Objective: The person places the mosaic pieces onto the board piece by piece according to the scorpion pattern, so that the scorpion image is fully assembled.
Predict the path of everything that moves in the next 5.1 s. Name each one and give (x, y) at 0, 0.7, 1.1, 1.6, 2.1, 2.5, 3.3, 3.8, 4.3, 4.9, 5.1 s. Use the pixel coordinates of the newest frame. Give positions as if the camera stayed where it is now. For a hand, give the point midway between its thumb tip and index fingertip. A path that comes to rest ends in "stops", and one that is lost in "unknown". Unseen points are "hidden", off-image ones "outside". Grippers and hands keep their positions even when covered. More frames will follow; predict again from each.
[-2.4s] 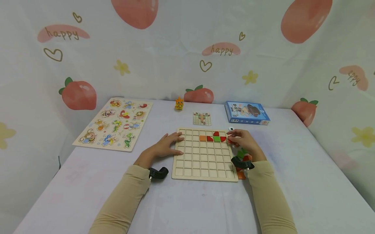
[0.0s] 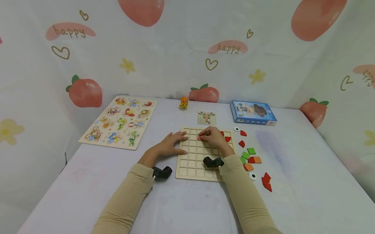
green square tile: (251, 151) (251, 151) (251, 151) (251, 151) (251, 151) (251, 151) (251, 150) (252, 148) (244, 144) (230, 139) (224, 137)
right hand: (198, 136) (202, 129) (212, 133) (227, 136) (239, 141) (248, 145) (252, 151) (252, 148) (247, 143) (231, 137) (225, 135)

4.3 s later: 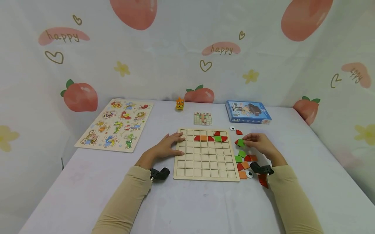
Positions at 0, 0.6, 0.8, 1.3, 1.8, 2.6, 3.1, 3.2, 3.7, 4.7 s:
green square tile: (240, 143) (226, 138) (220, 137) (206, 134) (196, 133) (190, 137) stops
right hand: (242, 142) (227, 136) (221, 135) (206, 133) (195, 131) (189, 135) (189, 136) (189, 136) (197, 132) (225, 126)

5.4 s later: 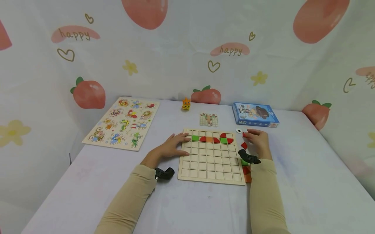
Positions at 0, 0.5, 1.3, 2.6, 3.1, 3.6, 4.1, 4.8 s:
red quarter-circle tile: (245, 135) (245, 135) (246, 134) (229, 128) (217, 127) (203, 127) (197, 130) (195, 133)
right hand: (246, 132) (245, 134) (243, 135) (227, 127) (215, 126) (201, 126) (195, 129) (193, 132)

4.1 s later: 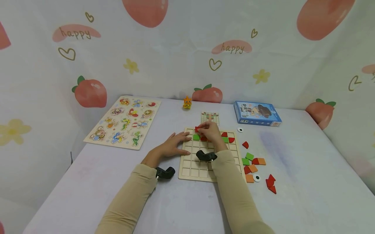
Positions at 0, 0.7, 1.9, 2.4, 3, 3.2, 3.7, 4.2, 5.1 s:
red quarter-circle tile: (255, 161) (255, 161) (255, 161) (255, 161) (255, 161) (255, 161) (256, 161) (254, 161) (242, 144)
right hand: (196, 129) (194, 131) (215, 136) (228, 147) (248, 156) (252, 160) (253, 163) (253, 163) (239, 143)

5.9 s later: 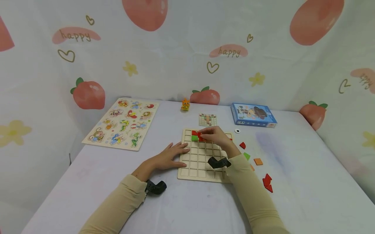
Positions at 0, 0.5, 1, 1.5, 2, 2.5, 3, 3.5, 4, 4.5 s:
red quarter-circle tile: (199, 135) (188, 136) stops
right hand: (198, 134) (187, 135) (186, 136) (187, 136) (190, 136) (202, 137) (219, 138) (237, 129) stops

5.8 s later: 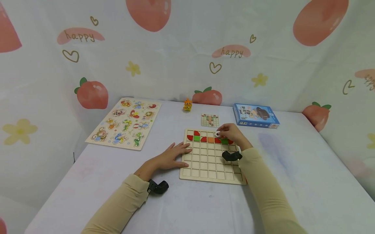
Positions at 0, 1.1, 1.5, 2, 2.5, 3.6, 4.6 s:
round white eye tile: (256, 178) (256, 178) (256, 178) (256, 178) (256, 178) (256, 172) (223, 144)
right hand: (217, 133) (217, 133) (226, 137) (243, 151) (253, 173) (254, 172) (222, 143)

